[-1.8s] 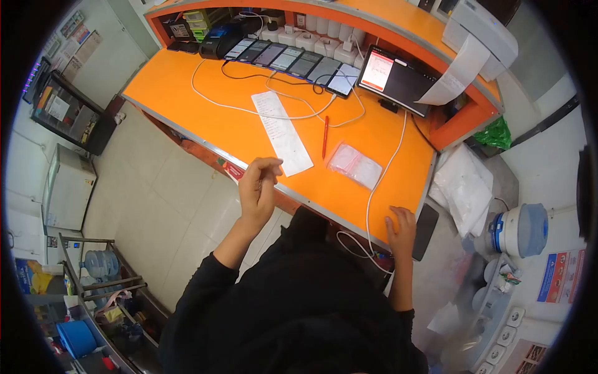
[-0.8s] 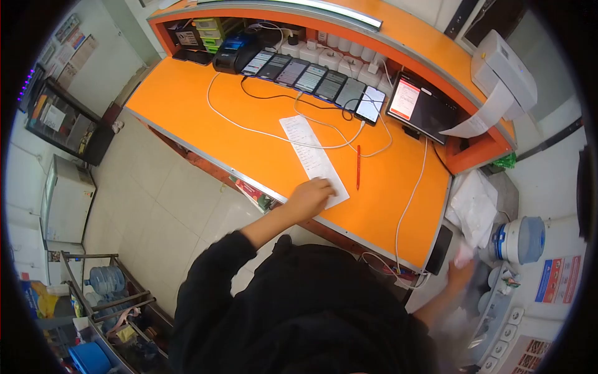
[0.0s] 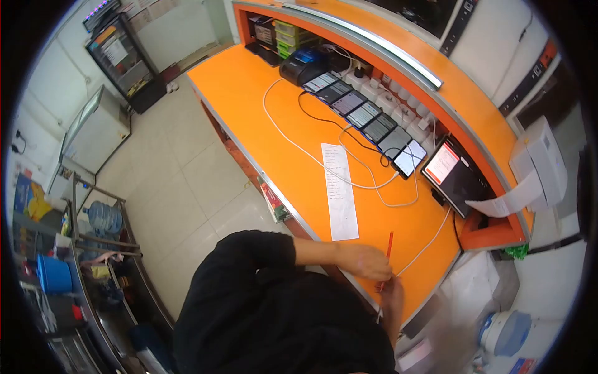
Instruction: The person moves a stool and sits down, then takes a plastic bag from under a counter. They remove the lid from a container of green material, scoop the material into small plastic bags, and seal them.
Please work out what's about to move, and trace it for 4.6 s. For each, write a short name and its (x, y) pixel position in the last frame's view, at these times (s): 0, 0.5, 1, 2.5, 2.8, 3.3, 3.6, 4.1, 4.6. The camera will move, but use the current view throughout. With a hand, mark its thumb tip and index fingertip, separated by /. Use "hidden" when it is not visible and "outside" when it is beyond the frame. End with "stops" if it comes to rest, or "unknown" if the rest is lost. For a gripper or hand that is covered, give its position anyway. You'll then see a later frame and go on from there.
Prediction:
red pen: (388, 254) (336, 204) (298, 114) hidden hidden hidden hidden hidden (296, 114)
left hand: (375, 276)/(384, 275) (302, 232)/(315, 226) (158, 178)/(158, 169) (111, 145)/(111, 143) (119, 166)/(120, 167) (126, 147)/(127, 148) (130, 140)/(130, 143) (174, 133)/(177, 134) (166, 175)/(166, 181)
right hand: (397, 279)/(385, 273) (333, 209)/(324, 209) (291, 116)/(293, 112) (134, 103)/(134, 104) (122, 104)/(121, 105) (112, 121)/(113, 122) (107, 141)/(108, 143) (111, 153)/(111, 155) (123, 225)/(125, 227)

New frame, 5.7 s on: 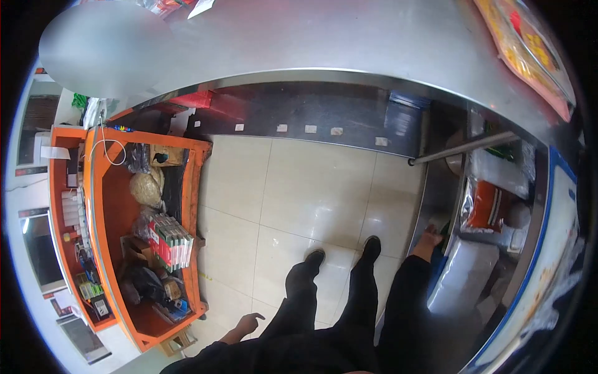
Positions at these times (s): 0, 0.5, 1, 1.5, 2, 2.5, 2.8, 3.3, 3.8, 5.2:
clear container with green lid: hidden (438, 232) (284, 222) (106, 283) (49, 212) (56, 188) (40, 223) (51, 239) hidden hidden
left hand: (255, 322)/(264, 319) (263, 321)/(270, 316) (240, 305)/(244, 299) (114, 293)/(122, 287) (44, 236)/(45, 230) (54, 209)/(55, 207) (76, 240)/(80, 236) (140, 354)/(145, 354) (136, 367)/(133, 367) (161, 352)/(166, 351)
right hand: (441, 232)/(435, 224) (429, 238)/(426, 234) (307, 245)/(314, 244) (116, 273)/(120, 272) (43, 177)/(47, 178) (53, 157)/(58, 154) (43, 219)/(45, 218) (116, 319)/(120, 320) (153, 370)/outside (151, 336)/(155, 335)

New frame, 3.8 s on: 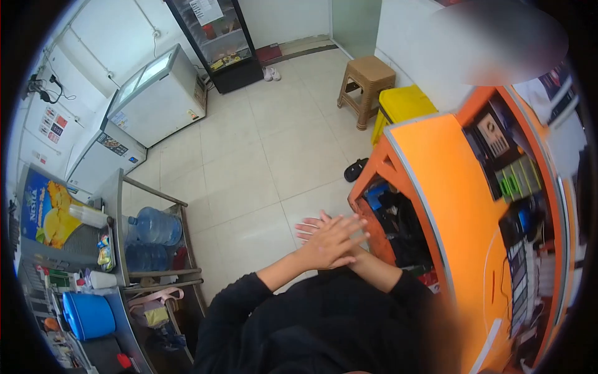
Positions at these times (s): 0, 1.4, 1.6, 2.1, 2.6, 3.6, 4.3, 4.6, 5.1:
brown woven plastic stool: (366, 84) (371, 76) (370, 78) (369, 75) (372, 69) (370, 84) (349, 78) (343, 84) (346, 78)
left hand: (354, 256)/(366, 234) (360, 57)/(357, 64) (363, 57)/(359, 63) (360, 58)/(359, 63) (367, 50)/(366, 56) (368, 62)/(365, 69) (351, 79)/(351, 79) (342, 81)/(343, 83) (339, 60)/(337, 62)
right hand: (327, 220)/(303, 224) (389, 78)/(386, 84) (389, 86)/(384, 92) (385, 79)/(379, 84) (388, 77)/(381, 81) (388, 82)/(384, 89) (356, 72)/(358, 72) (347, 81)/(349, 81) (344, 79)/(344, 78)

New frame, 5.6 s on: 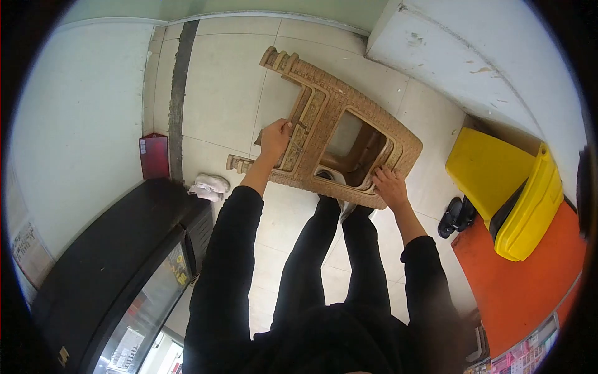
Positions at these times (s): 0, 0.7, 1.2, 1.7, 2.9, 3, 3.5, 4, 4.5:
brown woven plastic stool: (348, 134) (358, 140) (369, 149) (381, 148) (389, 146) (386, 135) (424, 213) (432, 226) (432, 243)
tan woven plastic stool with a hole: (294, 126) (308, 132) (315, 140) (316, 136) (312, 136) (315, 137) (335, 193) (325, 199) (320, 205)
left hand: (289, 123)/(287, 124) (306, 140)/(303, 141) (310, 146)/(306, 147) (307, 140)/(302, 141) (318, 121)/(308, 129) (325, 131)/(319, 136) (369, 199)/(363, 196) (393, 200)/(381, 193) (386, 207)/(371, 198)
right hand: (376, 190)/(374, 177) (394, 189)/(392, 178) (395, 194)/(392, 185) (393, 194)/(391, 185) (397, 174)/(420, 160) (400, 169)/(422, 153) (371, 212)/(393, 197) (411, 187)/(391, 203) (408, 182)/(388, 189)

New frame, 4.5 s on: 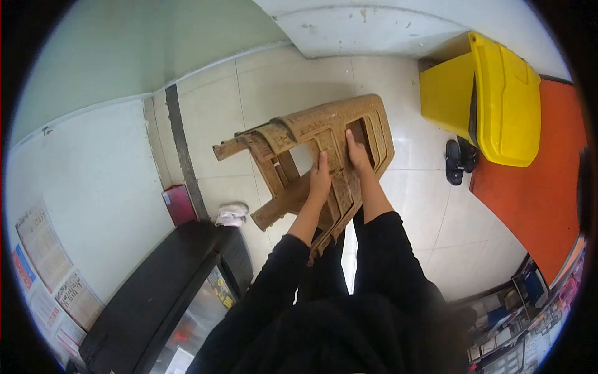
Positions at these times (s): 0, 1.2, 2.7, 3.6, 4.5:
brown woven plastic stool: (338, 150) (365, 133) (383, 101) (358, 90) (358, 90)
tan woven plastic stool with a hole: (283, 176) (286, 142) (239, 219) (250, 222) (460, 332)
left hand: (323, 153)/(322, 156) (267, 144)/(244, 136) (194, 238)/(205, 240) (196, 254)/(211, 250) (472, 344)/(463, 327)
right hand: (347, 131)/(345, 148) (352, 147)/(359, 137) (342, 156)/(342, 150) (316, 213)/(295, 219) (450, 364)/(448, 351)

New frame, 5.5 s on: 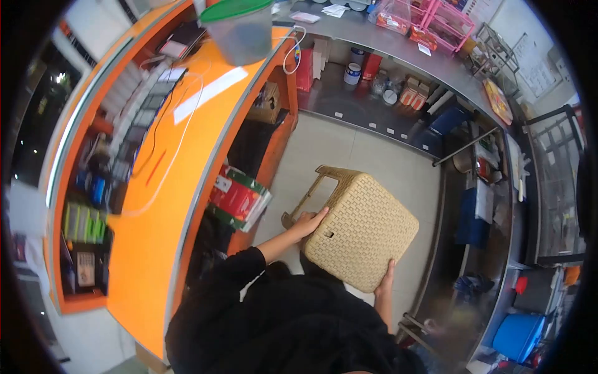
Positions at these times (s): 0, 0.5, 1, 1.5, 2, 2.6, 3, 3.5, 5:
tan woven plastic stool with a hole: (358, 229) (346, 133) (345, 132) (345, 132) (340, 137) (365, 170) stops
left hand: (324, 209)/(323, 220) (317, 115)/(323, 123) (311, 150)/(307, 159) (370, 167)/(352, 176) (310, 190)/(306, 198) (288, 168)/(288, 175) (286, 134)/(281, 140) (285, 127)/(274, 142) (269, 176)/(266, 182)
right hand: (393, 262)/(383, 257) (371, 133)/(368, 141) (384, 144)/(384, 154) (385, 123)/(384, 133) (341, 121)/(341, 106) (319, 105)/(323, 106) (320, 92)/(321, 91) (317, 85)/(315, 88) (204, 176)/(206, 175)

